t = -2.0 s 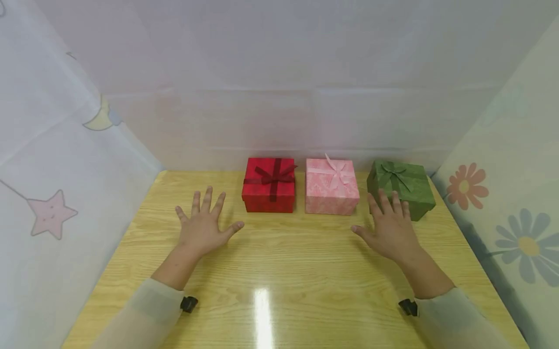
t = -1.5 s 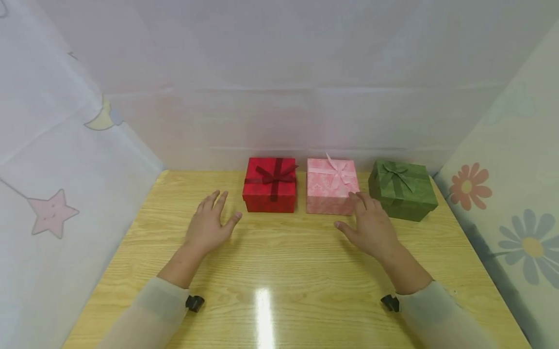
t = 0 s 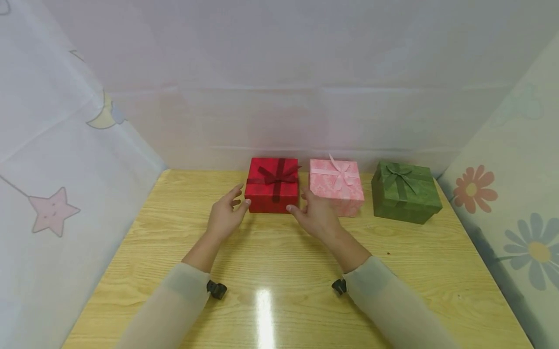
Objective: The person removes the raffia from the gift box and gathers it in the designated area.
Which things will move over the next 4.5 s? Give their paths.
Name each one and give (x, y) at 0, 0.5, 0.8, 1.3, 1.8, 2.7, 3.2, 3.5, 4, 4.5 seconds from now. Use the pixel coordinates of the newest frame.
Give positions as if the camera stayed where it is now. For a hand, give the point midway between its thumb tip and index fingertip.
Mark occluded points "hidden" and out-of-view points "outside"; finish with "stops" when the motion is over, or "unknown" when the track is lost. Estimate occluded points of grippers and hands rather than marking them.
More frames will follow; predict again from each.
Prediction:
red gift box lid with ribbon bow: (273, 176) (273, 177) (273, 177) (273, 180) (274, 184) (276, 197) (278, 206) (278, 212) (280, 221) (285, 228)
red gift box base: (273, 204) (273, 204) (273, 204) (273, 207) (274, 212) (276, 226) (278, 237) (278, 244) (280, 253) (284, 261)
left hand: (240, 192) (243, 191) (241, 191) (241, 195) (242, 201) (244, 216) (245, 226) (245, 233) (245, 244) (249, 251)
right hand: (287, 198) (287, 193) (286, 193) (288, 194) (288, 200) (292, 214) (296, 225) (297, 231) (299, 244) (305, 252)

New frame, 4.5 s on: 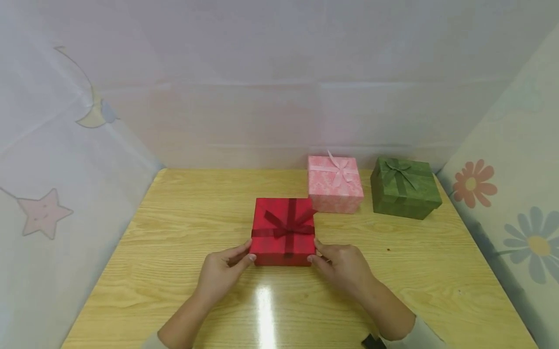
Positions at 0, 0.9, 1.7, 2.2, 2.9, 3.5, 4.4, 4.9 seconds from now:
red gift box lid with ribbon bow: (284, 226) (299, 224) (300, 222) (300, 220) (298, 213) (293, 210) (291, 210) (288, 212)
red gift box base: (283, 260) (299, 255) (305, 249) stops
left hand: (248, 250) (264, 247) (265, 246) (264, 244) (260, 236) (251, 234) (247, 233) (243, 235)
right hand: (304, 250) (321, 247) (322, 247) (323, 246) (322, 238) (318, 233) stops

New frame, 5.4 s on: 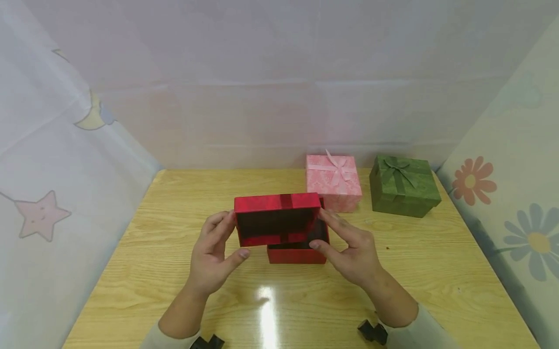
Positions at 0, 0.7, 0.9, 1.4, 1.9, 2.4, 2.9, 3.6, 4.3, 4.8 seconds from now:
red gift box lid with ribbon bow: (277, 219) (269, 228) (266, 226) (249, 229) (233, 228) (219, 227) (208, 225) (205, 226) (215, 225) (216, 222)
left hand: (233, 232) (220, 230) (217, 235) (208, 247) (194, 248) (180, 247) (171, 244) (172, 238) (184, 234) (187, 231)
right hand: (310, 231) (299, 244) (292, 247) (276, 247) (259, 242) (244, 241) (230, 237) (223, 235) (231, 231) (232, 228)

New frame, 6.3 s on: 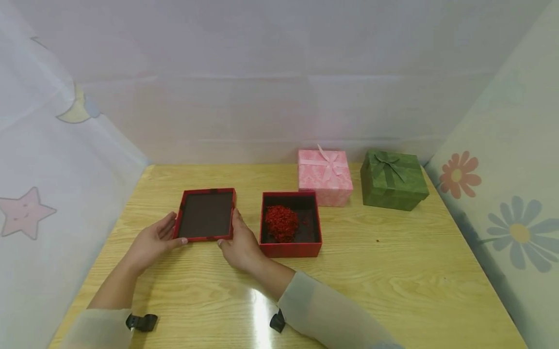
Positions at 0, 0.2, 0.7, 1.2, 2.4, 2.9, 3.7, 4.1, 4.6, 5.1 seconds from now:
left hand: (173, 225) (170, 224) (174, 220) (201, 218) (253, 226) stops
right hand: (220, 223) (218, 223) (221, 220) (246, 212) (268, 212) (265, 215) (263, 223) (266, 223) (272, 216) (282, 209)

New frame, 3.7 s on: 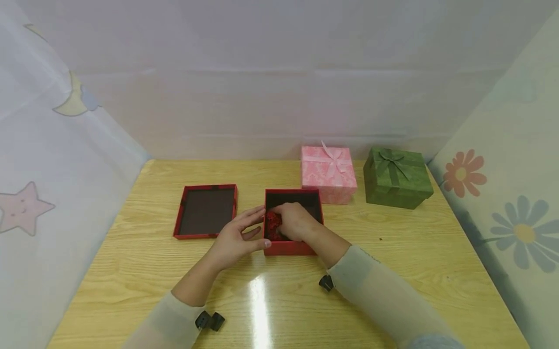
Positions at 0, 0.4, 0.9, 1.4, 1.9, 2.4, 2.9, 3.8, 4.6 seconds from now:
bunch of red raffia: (275, 224) (277, 226) (282, 222) (291, 217) (306, 216) (330, 215) (352, 224) (392, 233) (404, 240)
right hand: (266, 221) (269, 221) (276, 214) (286, 207) (304, 205) (325, 204) (349, 214) (389, 226) (403, 232)

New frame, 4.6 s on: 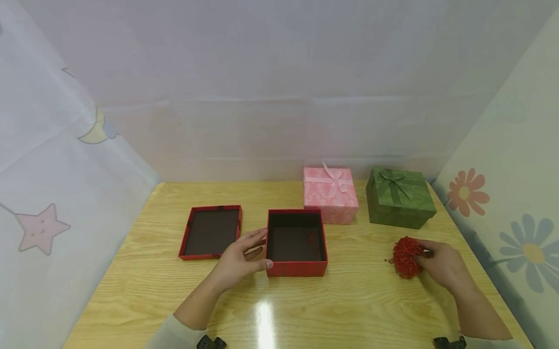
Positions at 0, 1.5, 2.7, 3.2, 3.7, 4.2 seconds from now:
red gift box base: (297, 242) (297, 242) (297, 242) (296, 242) (289, 242) (279, 242)
left hand: (262, 246) (262, 245) (262, 246) (262, 245) (255, 245) (246, 245)
right hand: (408, 249) (384, 230) (318, 248) (313, 246) (306, 246) (296, 245)

